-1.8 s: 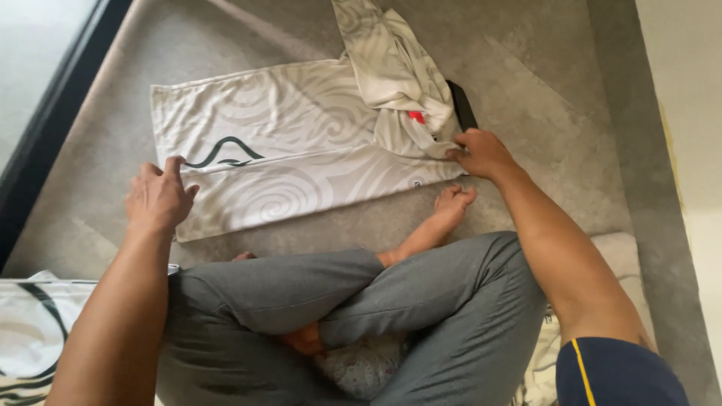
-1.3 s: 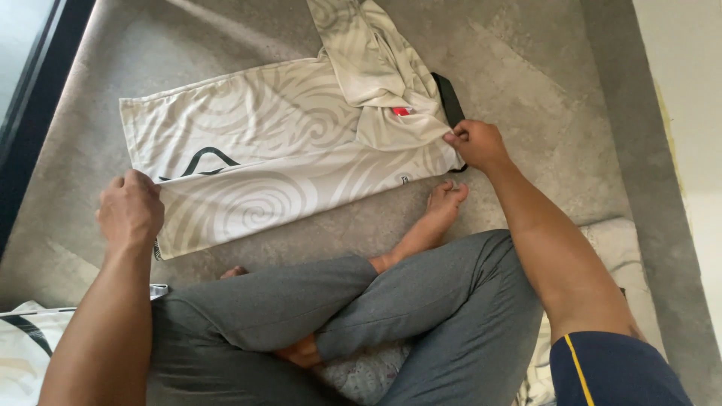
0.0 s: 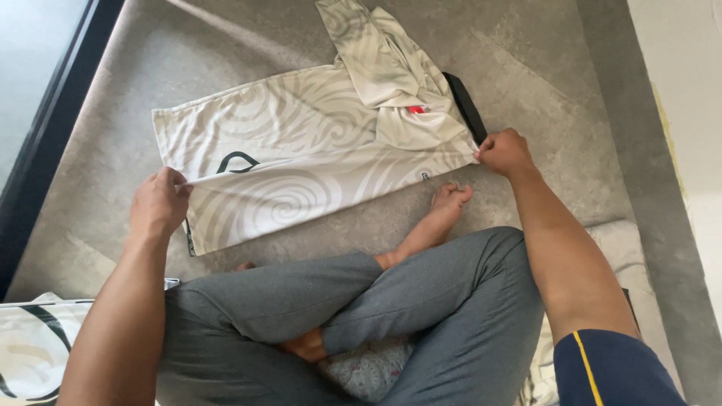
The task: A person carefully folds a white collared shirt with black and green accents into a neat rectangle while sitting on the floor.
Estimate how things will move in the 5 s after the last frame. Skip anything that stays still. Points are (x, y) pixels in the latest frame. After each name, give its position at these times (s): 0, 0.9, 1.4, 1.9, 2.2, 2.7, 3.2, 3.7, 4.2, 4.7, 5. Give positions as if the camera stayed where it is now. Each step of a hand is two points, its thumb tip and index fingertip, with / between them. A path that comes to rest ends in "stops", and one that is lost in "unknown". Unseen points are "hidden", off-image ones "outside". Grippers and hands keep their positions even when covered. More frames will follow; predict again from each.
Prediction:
left hand: (186, 191)/(179, 186) (200, 197)/(169, 178) (189, 198)/(177, 197) (202, 223)/(180, 203) (203, 204)/(177, 191) (204, 234)/(179, 211) (196, 226)/(166, 208) (192, 244)/(182, 226) (198, 235)/(186, 234) (197, 245)/(185, 245) (198, 247)/(187, 243)
right hand: (480, 158)/(483, 158) (460, 149)/(471, 124) (466, 141)/(471, 132) (469, 145)/(475, 132) (482, 140)/(479, 129) (478, 160)/(481, 152) (472, 169)/(474, 160) (471, 167)/(475, 159) (466, 166)/(471, 162) (470, 165)/(473, 161) (474, 162)/(476, 159)

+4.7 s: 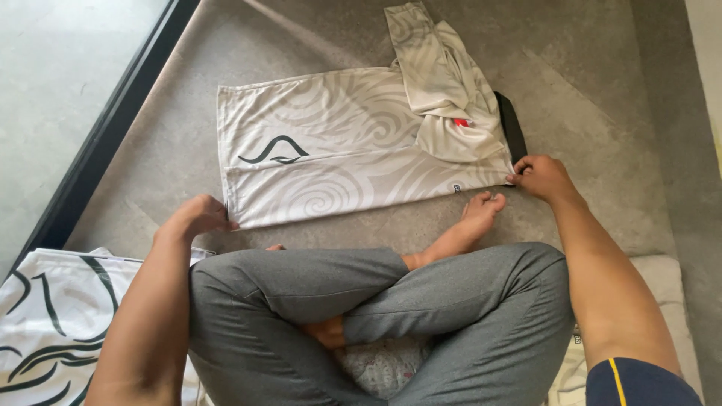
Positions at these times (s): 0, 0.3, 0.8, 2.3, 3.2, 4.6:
white patterned collared shirt: (364, 141) (365, 139) (366, 141) (374, 141) (386, 138) (385, 141)
left hand: (235, 226)/(224, 225) (235, 228)/(225, 224) (229, 225)/(223, 218) (273, 205)/(267, 195) (383, 186)/(393, 162) (314, 185)/(307, 171)
right hand: (512, 180)/(516, 176) (517, 177)/(519, 175) (518, 186)/(517, 176) (520, 170)/(516, 171) (515, 165)/(509, 162) (505, 161)/(501, 157)

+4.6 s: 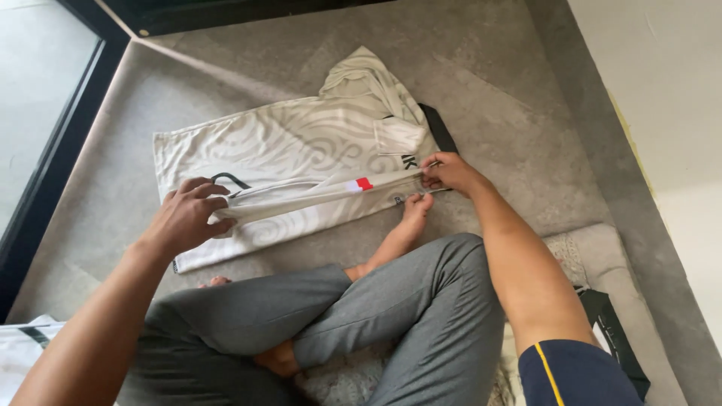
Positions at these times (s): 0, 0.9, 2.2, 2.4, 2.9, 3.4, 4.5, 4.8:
white patterned collared shirt: (302, 169) (297, 174) (293, 177) (291, 178) (291, 173) (287, 171) (292, 179) (291, 178)
left hand: (230, 223)/(225, 210) (203, 245)/(197, 228) (192, 231)/(185, 228) (189, 232)/(175, 226) (182, 240)/(177, 232) (177, 240)/(174, 235) (189, 241)/(188, 231) (192, 242)/(190, 232)
right hand: (426, 171)/(423, 167) (425, 183)/(425, 171) (428, 178)/(433, 174) (428, 177)/(432, 171) (426, 170)/(428, 162) (414, 168)/(418, 153) (342, 187)/(336, 178) (334, 198)/(324, 183)

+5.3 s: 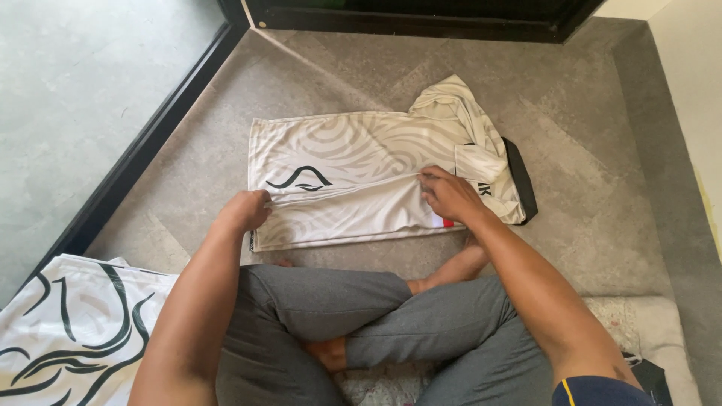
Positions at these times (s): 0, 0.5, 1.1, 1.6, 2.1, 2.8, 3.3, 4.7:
left hand: (270, 213)/(268, 203) (269, 212)/(267, 201) (261, 203)/(259, 203) (262, 211)/(254, 200) (267, 208)/(250, 192) (291, 226)/(288, 222) (290, 241)/(285, 221) (286, 239)/(283, 226)
right hand: (426, 198)/(421, 182) (427, 199)/(425, 182) (434, 204)/(430, 193) (472, 204)/(473, 202) (510, 209)/(511, 206) (522, 213)/(519, 210) (513, 209)/(517, 202) (516, 212)/(513, 205)

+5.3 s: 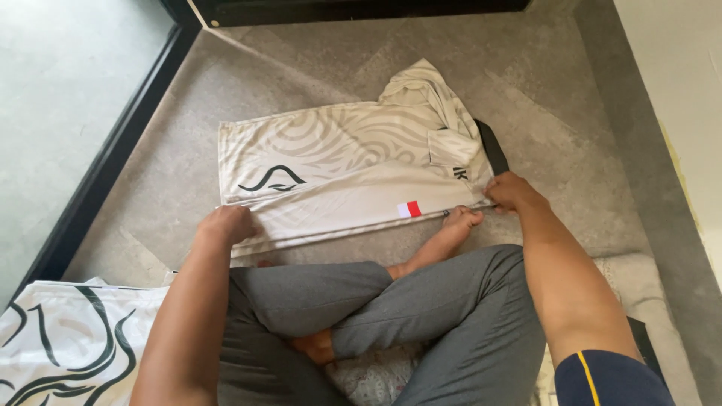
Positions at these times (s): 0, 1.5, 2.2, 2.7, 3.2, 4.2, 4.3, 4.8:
white patterned collared shirt: (352, 169) (363, 152) (359, 189) (358, 199) (355, 192) stops
left hand: (256, 234)/(246, 226) (223, 105)/(219, 99) (229, 184)/(223, 179) (241, 207)/(218, 193) (231, 197)/(205, 199) (229, 199)/(235, 181) (229, 201)/(236, 183) (237, 191)/(235, 174)
right hand: (488, 197)/(489, 199) (491, 98)/(499, 83) (519, 142)/(508, 133) (458, 173)/(460, 155) (453, 166)/(454, 156) (479, 162)/(471, 163) (470, 155)/(474, 171) (453, 146)/(463, 129)

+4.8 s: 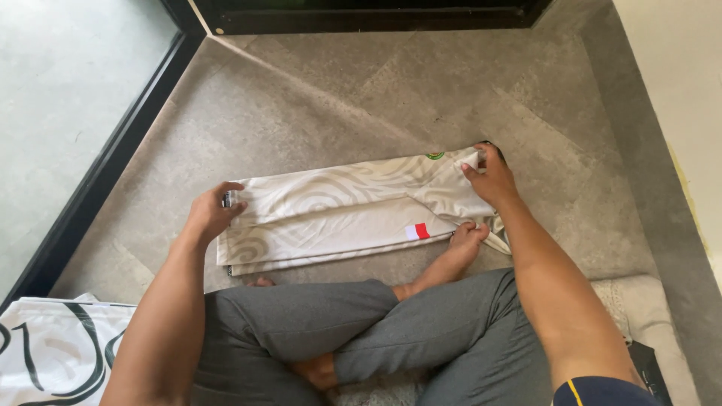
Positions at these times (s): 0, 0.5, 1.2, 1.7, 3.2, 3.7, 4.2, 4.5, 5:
left hand: (244, 208)/(242, 189) (241, 208)/(238, 185) (248, 213)/(248, 191) (240, 207)/(238, 183) (241, 202)/(238, 183) (243, 204)/(215, 174) (242, 227)/(217, 188) (244, 225)/(222, 186) (238, 225)/(238, 207)
right hand: (465, 165)/(475, 147) (492, 177)/(486, 157) (480, 175)/(480, 163) (489, 177)/(484, 159) (493, 152)/(491, 147) (483, 158)/(502, 140) (494, 178)/(509, 155) (491, 183)/(487, 176) (495, 185)/(490, 177)

